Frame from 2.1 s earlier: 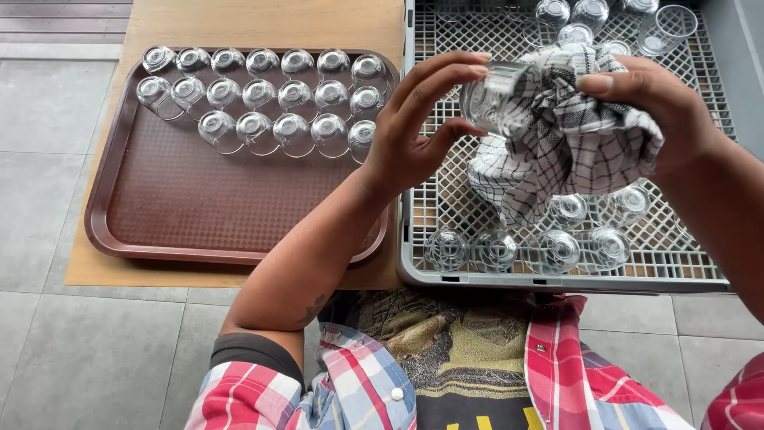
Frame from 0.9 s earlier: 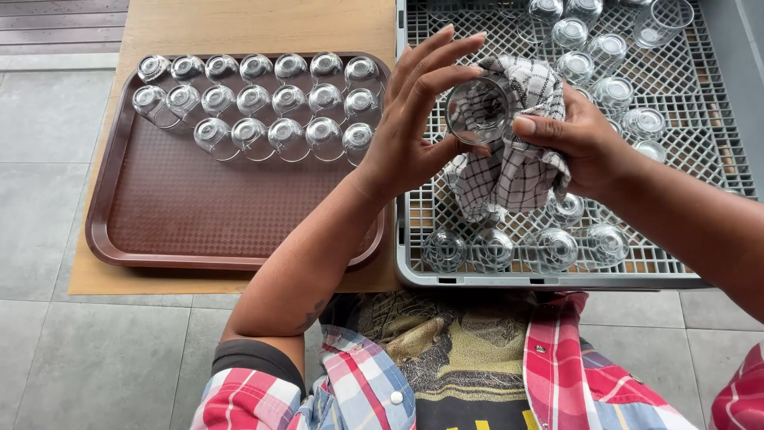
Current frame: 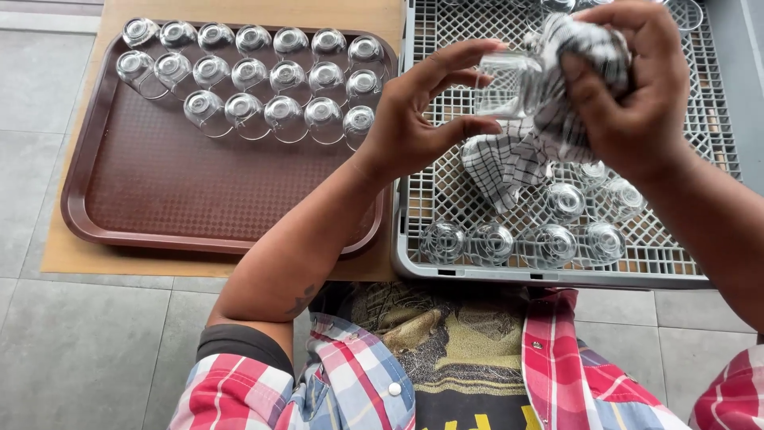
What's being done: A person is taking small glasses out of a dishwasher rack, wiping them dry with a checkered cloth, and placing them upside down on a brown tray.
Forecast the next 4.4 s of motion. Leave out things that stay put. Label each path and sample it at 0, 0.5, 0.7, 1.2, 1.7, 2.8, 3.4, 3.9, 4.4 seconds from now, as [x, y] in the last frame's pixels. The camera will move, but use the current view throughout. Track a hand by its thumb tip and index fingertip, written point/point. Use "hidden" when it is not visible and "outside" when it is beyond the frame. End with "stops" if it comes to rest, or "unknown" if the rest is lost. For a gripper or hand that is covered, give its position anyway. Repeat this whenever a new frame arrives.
black-and-white checkered cloth: [552, 110] [546, 124] [543, 129] [547, 126] [545, 131] [544, 130] [541, 132] [557, 117] [547, 124]
left hand: [495, 129]/[490, 49] [484, 124]/[477, 40] [484, 124]/[476, 40] [488, 126]/[478, 41] [486, 124]/[480, 40] [484, 120]/[483, 50] [483, 117]/[483, 53] [492, 129]/[495, 59] [490, 119]/[489, 53]
right hand: [575, 61]/[595, 27] [550, 98]/[562, 57] [547, 117]/[557, 76] [557, 95]/[571, 61] [538, 117]/[556, 77] [540, 106]/[562, 69] [542, 117]/[558, 75] [554, 94]/[570, 54] [543, 115]/[559, 71]

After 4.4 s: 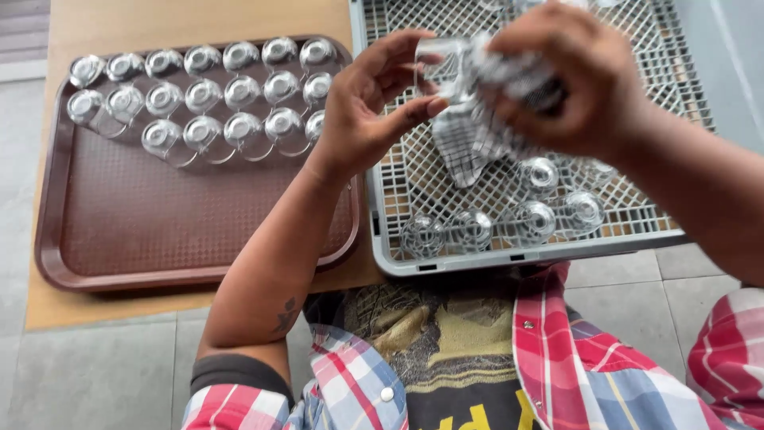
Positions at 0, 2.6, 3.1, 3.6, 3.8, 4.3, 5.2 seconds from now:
black-and-white checkered cloth: [499, 105] hidden hidden [642, 59] [644, 107] [631, 94] [506, 99]
small clear glass: [445, 68] [125, 158] [129, 140] stops
small clear glass: hidden hidden [557, 133] [557, 133] [557, 133] [527, 77] [411, 109]
left hand: [439, 109]/[428, 41] [116, 171]/[132, 133] [150, 151]/[98, 87] [418, 136]/[430, 104] [516, 145]/[551, 139] [509, 116]/[569, 45] [382, 102]/[420, 95]

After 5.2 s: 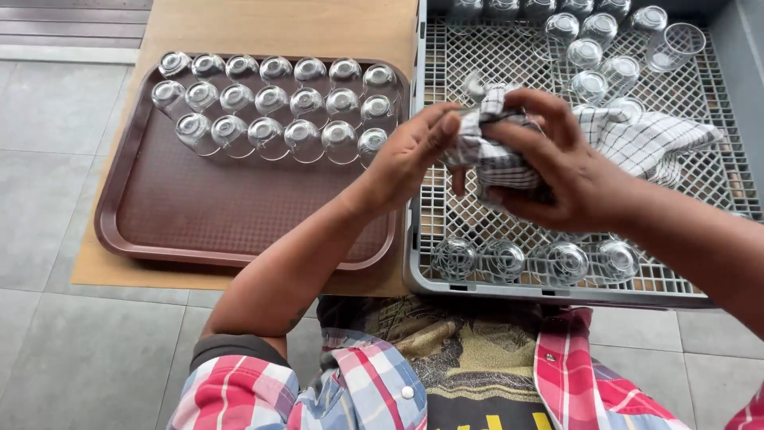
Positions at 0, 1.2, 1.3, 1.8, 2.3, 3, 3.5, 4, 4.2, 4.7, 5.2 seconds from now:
black-and-white checkered cloth: [561, 141] [598, 154] [612, 145] [563, 180] [585, 155] [559, 159] [545, 165] [543, 164] [545, 147] [544, 156] [550, 154]
small clear glass: [468, 137] [476, 154] [476, 166] [484, 149] [484, 143] [491, 151] [491, 145] [492, 138] [486, 139] stops
left hand: [449, 127]/[478, 127] [485, 176]/[493, 127] [480, 161]/[494, 148] [491, 188]/[503, 119] [486, 163]/[503, 108] [492, 189]/[488, 94] [469, 151]/[502, 141] [480, 153]/[508, 143] [490, 193]/[480, 84] [490, 176]/[486, 94] [476, 156]/[504, 135]
right hand: [498, 197]/[493, 137] [512, 188]/[517, 166] [519, 183]/[515, 195] [534, 153]/[512, 147] [513, 192]/[528, 148] [524, 194]/[537, 135] [519, 178]/[521, 128] [525, 176]/[520, 128] [515, 178]/[528, 131] [519, 168]/[522, 127] [517, 163]/[519, 131]

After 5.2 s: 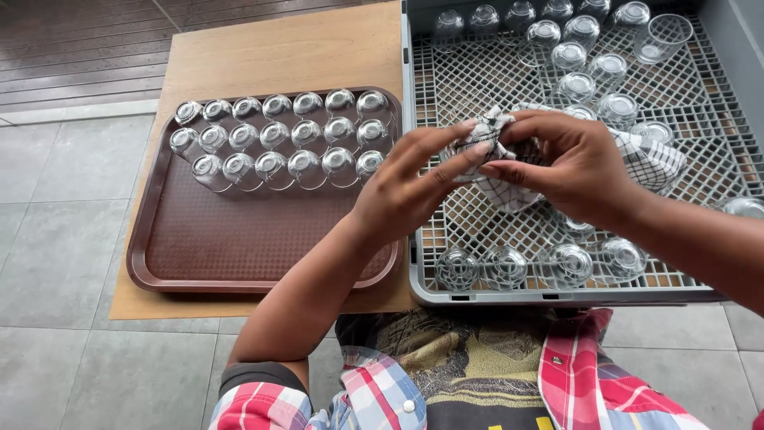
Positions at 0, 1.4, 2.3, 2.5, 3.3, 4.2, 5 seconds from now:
black-and-white checkered cloth: [531, 161] [558, 135] [530, 157] [543, 138] [548, 141] [555, 131] [544, 145]
left hand: [461, 170]/[479, 149] [459, 180]/[463, 129] [462, 171]/[485, 163] [449, 169]/[454, 126] [452, 163]/[476, 148] [464, 181]/[464, 129] [476, 182]/[482, 149]
right hand: [500, 173]/[498, 142] [486, 191]/[500, 164] [506, 169]/[499, 143] [491, 184]/[509, 154] [503, 169]/[503, 144] [490, 187]/[513, 156] [503, 166]/[503, 143]

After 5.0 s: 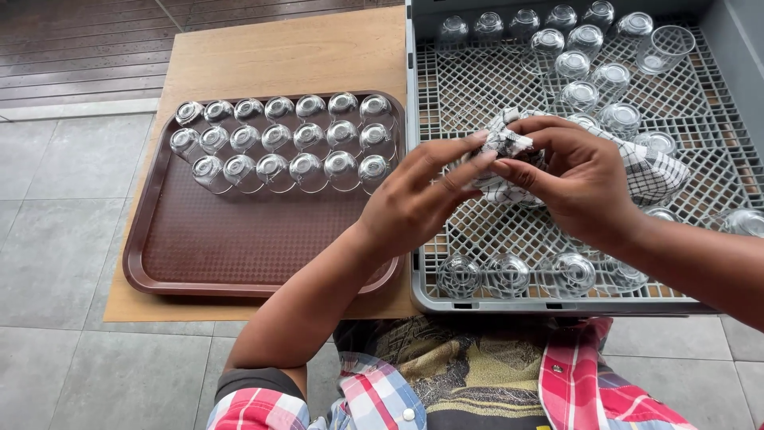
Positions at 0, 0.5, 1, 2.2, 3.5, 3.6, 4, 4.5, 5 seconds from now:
left hand: [480, 189]/[487, 156] [464, 178]/[489, 164] [456, 173]/[479, 157] [472, 193]/[470, 145] [461, 175]/[467, 140] [466, 182]/[463, 134] [458, 167]/[451, 104] [475, 203]/[460, 132] [476, 205]/[468, 138]
right hand: [507, 173]/[507, 150] [510, 174]/[515, 154] [501, 180]/[507, 150] [498, 188]/[510, 161] [494, 190]/[517, 166] [496, 186]/[509, 157] [500, 187]/[513, 163] stops

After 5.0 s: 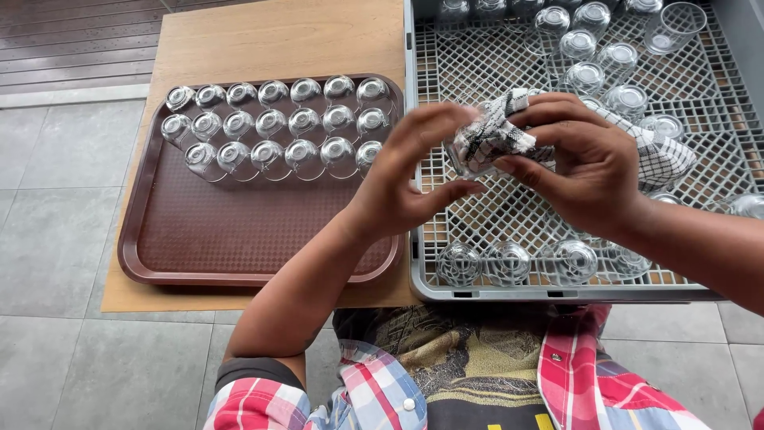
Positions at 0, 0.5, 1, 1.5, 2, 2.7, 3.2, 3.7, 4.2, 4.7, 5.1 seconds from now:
black-and-white checkered cloth: [549, 127] [551, 127] [551, 126] [554, 124] [554, 127] [551, 125] [551, 118] [558, 119] [555, 121] [552, 126] [531, 147]
left hand: [478, 190]/[470, 118] [482, 182]/[489, 154] [482, 190]/[484, 160] [482, 184]/[475, 136] [478, 185]/[475, 140] [480, 199]/[452, 84] [466, 174]/[466, 116] [469, 178]/[472, 122] [473, 181]/[465, 112] [475, 184]/[470, 117] [464, 173]/[483, 155]
right hand: [503, 167]/[518, 148] [501, 174]/[519, 152] [502, 176]/[525, 153] [506, 172]/[530, 145] [500, 184]/[521, 145] [500, 171]/[524, 143] [500, 167]/[520, 135] [496, 183]/[519, 151] [501, 177]/[517, 146] [502, 176]/[517, 151] [540, 154]/[515, 136]

